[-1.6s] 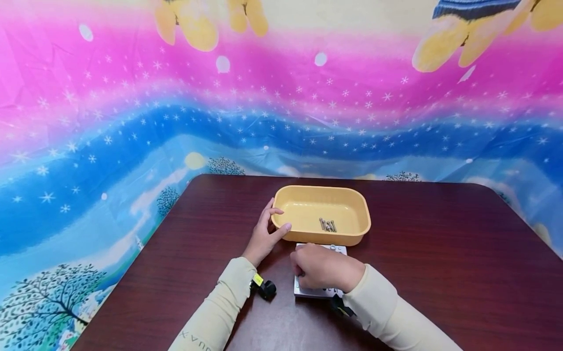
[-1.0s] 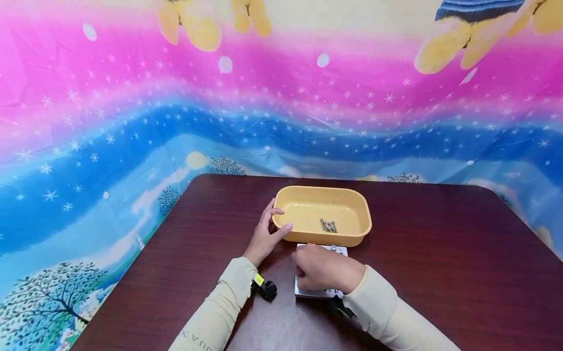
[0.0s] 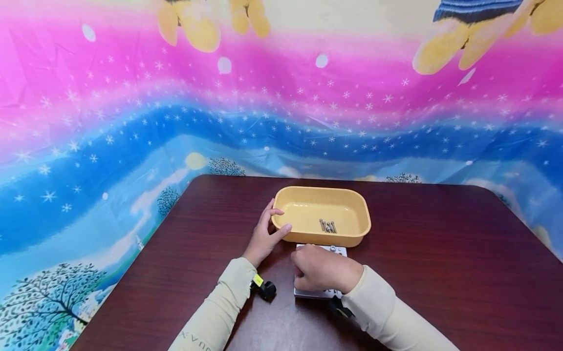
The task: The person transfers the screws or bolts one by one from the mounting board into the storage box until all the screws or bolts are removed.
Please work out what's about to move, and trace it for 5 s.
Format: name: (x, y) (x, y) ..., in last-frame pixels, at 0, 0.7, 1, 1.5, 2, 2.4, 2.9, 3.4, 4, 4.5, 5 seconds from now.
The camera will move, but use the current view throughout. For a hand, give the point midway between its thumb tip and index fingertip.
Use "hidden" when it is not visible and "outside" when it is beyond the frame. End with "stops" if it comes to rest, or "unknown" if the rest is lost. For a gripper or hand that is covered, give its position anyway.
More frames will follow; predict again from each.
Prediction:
small silver screw: hidden hidden hidden hidden hidden hidden hidden (326, 231) (339, 219) (338, 222) (336, 226)
right hand: (306, 281) (302, 277) (303, 279) (304, 280) (304, 279) (303, 278) (304, 267) (331, 227) (343, 215) stops

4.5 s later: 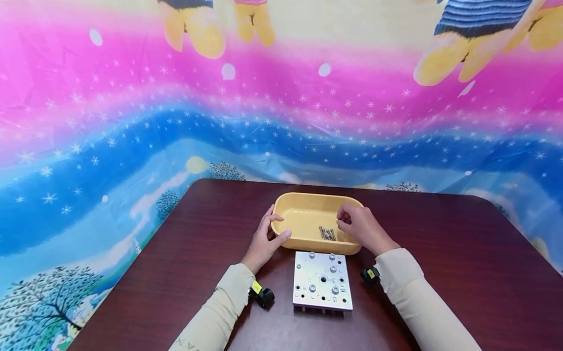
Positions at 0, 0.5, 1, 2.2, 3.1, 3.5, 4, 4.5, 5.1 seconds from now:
right hand: (343, 222) (341, 225) (341, 229) (342, 230) (340, 227) (334, 223) (317, 232) (304, 265) (301, 269)

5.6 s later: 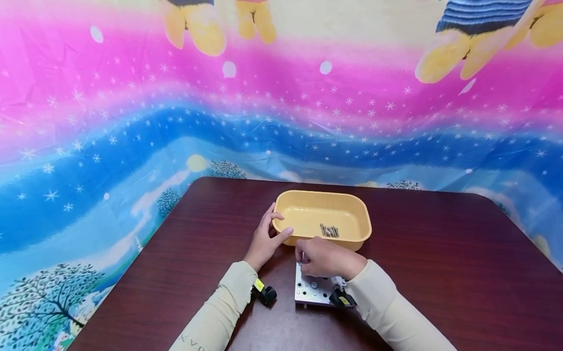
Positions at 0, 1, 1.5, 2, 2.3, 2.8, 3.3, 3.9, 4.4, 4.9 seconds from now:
small silver screw: (299, 261) hidden hidden hidden hidden hidden hidden (309, 249) (320, 241) (327, 233)
right hand: (304, 266) (303, 265) (304, 263) (303, 262) (303, 261) (302, 259) (306, 253) (314, 245) (324, 234) (330, 227)

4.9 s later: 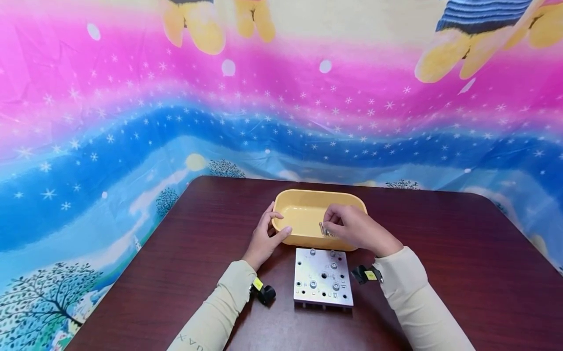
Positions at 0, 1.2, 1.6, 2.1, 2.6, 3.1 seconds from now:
small silver screw: (326, 232) (341, 229) stops
right hand: (329, 227) (345, 223) stops

